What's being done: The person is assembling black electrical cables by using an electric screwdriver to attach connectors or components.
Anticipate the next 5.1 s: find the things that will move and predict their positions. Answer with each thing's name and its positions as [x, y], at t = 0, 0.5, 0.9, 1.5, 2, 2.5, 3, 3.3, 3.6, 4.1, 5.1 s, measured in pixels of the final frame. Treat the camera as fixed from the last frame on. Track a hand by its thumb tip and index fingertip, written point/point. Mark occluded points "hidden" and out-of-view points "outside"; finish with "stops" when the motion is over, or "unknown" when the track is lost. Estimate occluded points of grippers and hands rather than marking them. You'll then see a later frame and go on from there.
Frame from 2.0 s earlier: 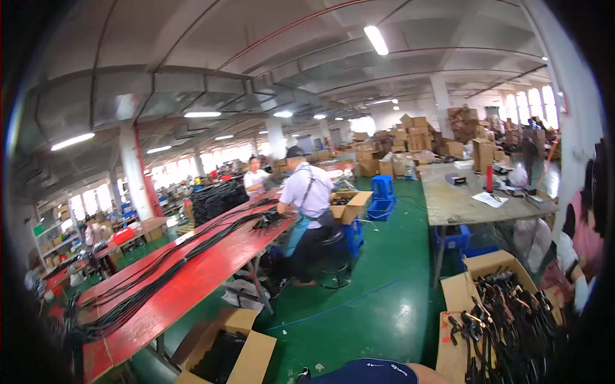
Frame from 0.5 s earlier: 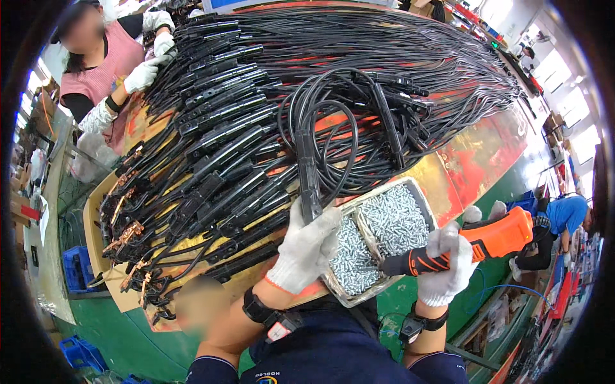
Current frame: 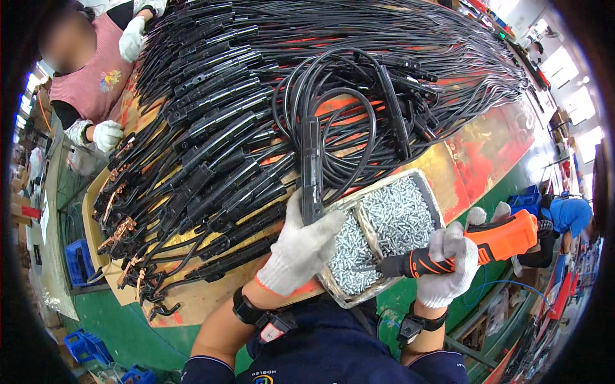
orange electric screwdriver: [466, 249] [457, 247] [471, 248] [464, 209] [459, 208] [478, 227] [470, 229] [465, 194] [526, 236] [501, 228] [489, 199]
black electrode holder with cable: [311, 173] [313, 173] [312, 175] [316, 179] [314, 179] [319, 178] [327, 183] [318, 183] [318, 173] stops
left hand: [341, 215]/[318, 193] [341, 216]/[315, 192] [346, 213]/[320, 191] [328, 222]/[320, 208] [287, 197]/[338, 227] [301, 199]/[344, 229] [336, 216]/[341, 212] [329, 212]/[331, 199] [312, 200]/[334, 229] [337, 224]/[325, 197] [354, 223]/[326, 195]
right hand: [466, 242]/[476, 218] [446, 242]/[486, 205] [480, 242]/[503, 200] [495, 189]/[503, 158] [481, 183]/[490, 158] [479, 218]/[493, 178] [402, 215]/[456, 180] [412, 180]/[436, 143] [536, 216]/[550, 175] [497, 211]/[533, 201] [518, 176]/[520, 153]

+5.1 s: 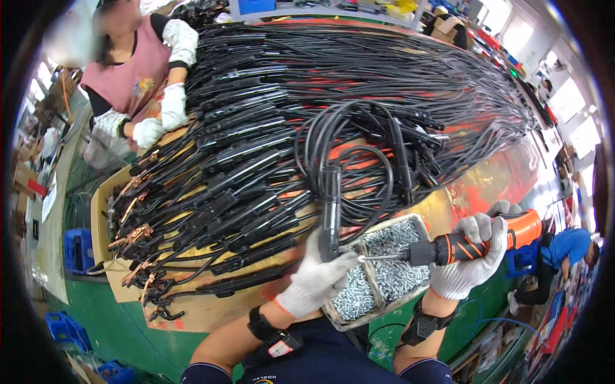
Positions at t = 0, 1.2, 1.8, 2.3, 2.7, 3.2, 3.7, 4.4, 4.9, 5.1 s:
orange electric screwdriver: [476, 242] [448, 239] [437, 220] [526, 276] [516, 271] [425, 240] [352, 239] [330, 259] [330, 259] hidden
black electrode holder with cable: [331, 213] [341, 217] [341, 217] [225, 191] [361, 108] hidden hidden hidden hidden hidden
black electrode holder with cable: [245, 280] [245, 280] [245, 280] [245, 280] [245, 280] [245, 280] [245, 280] [236, 295] [179, 293] [230, 259]
left hand: [355, 256]/[333, 230] [358, 257]/[338, 235] [357, 254]/[342, 235] [250, 237]/[258, 227] [396, 153]/[381, 132] [330, 212]/[327, 174] [166, 319]/[165, 310] [163, 333]/[157, 322] [159, 311]/[142, 293] [217, 282]/[201, 245]
right hand: [502, 222]/[508, 202] [424, 224]/[467, 182] [412, 209]/[455, 161] [534, 271]/[552, 246] [505, 262]/[517, 246] [399, 244]/[431, 206] [357, 256]/[350, 222] [265, 291]/[250, 274] [194, 274]/[179, 265] [241, 264]/[235, 247]

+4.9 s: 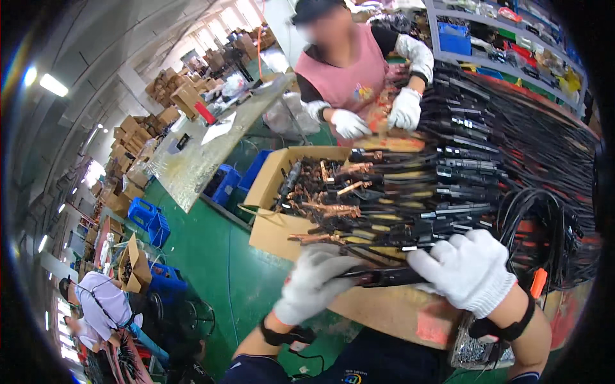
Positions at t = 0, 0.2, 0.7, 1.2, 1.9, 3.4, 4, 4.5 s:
orange electric screwdriver: [536, 285] hidden hidden hidden [527, 313] hidden hidden hidden
black electrode holder with cable: [384, 276] [445, 272] [524, 295] [535, 281] [503, 274] hidden hidden hidden
left hand: [353, 281]/[356, 261] [428, 284]/[444, 252] [511, 306]/[512, 310] [517, 288]/[535, 274] [492, 310]/[499, 293] [490, 283]/[484, 291] [488, 285]/[482, 287] [487, 293]/[486, 273]
right hand: [430, 270]/[426, 258] [470, 277]/[477, 264] [569, 259]/[556, 245] [579, 233]/[577, 238] [506, 329]/[534, 312] unknown

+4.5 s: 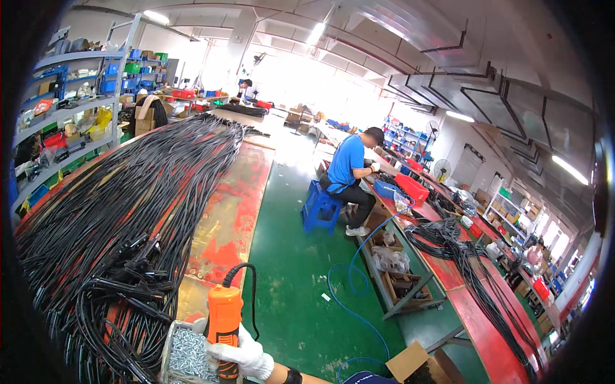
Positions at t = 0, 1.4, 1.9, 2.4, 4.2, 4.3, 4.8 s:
orange electric screwdriver: [224, 332] [243, 332] [236, 339] [247, 336] [194, 328] stops
left hand: outside/[147, 380] outside/[159, 379] outside/[161, 375] outside/[160, 374] outside/[169, 377] stops
right hand: [209, 347]/[199, 323] [225, 340]/[238, 293] [221, 344]/[230, 298] [234, 338]/[244, 289] [183, 308]/[175, 296] [183, 308]/[175, 297] [185, 315]/[178, 300]

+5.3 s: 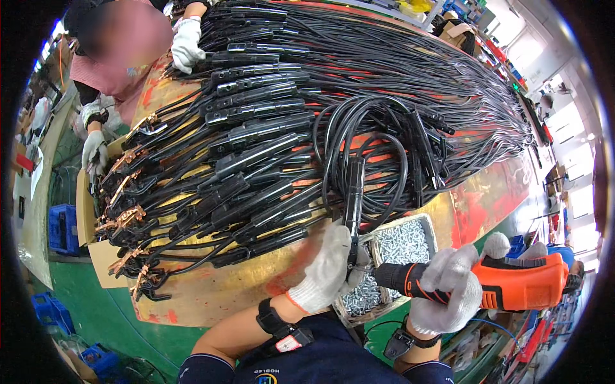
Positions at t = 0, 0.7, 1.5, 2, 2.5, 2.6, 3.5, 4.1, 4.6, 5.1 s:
orange electric screwdriver: [476, 282] [475, 259] [498, 260] [493, 252] [503, 252] [506, 253] [471, 231] [479, 228] [478, 220] [509, 265]
black electrode holder with cable: [354, 207] [346, 211] [347, 205] [347, 204] [348, 204] [350, 206] [353, 207] [356, 210] [354, 207] [229, 124]
left hand: [337, 229]/[355, 232] [329, 226]/[355, 246] [365, 250]/[351, 231] [365, 252]/[350, 234] [369, 252]/[356, 229] [372, 255]/[356, 225] [374, 255]/[361, 227] [377, 253]/[353, 227] [375, 249]/[358, 226] [247, 193]/[239, 171]
right hand: [455, 269]/[497, 228] [416, 250]/[447, 221] [496, 245]/[510, 236] [492, 236]/[503, 229] [505, 237]/[508, 229] [512, 238]/[515, 228] [480, 217]/[478, 211] [454, 208]/[488, 182] [440, 208]/[472, 178] [513, 257]/[516, 244]

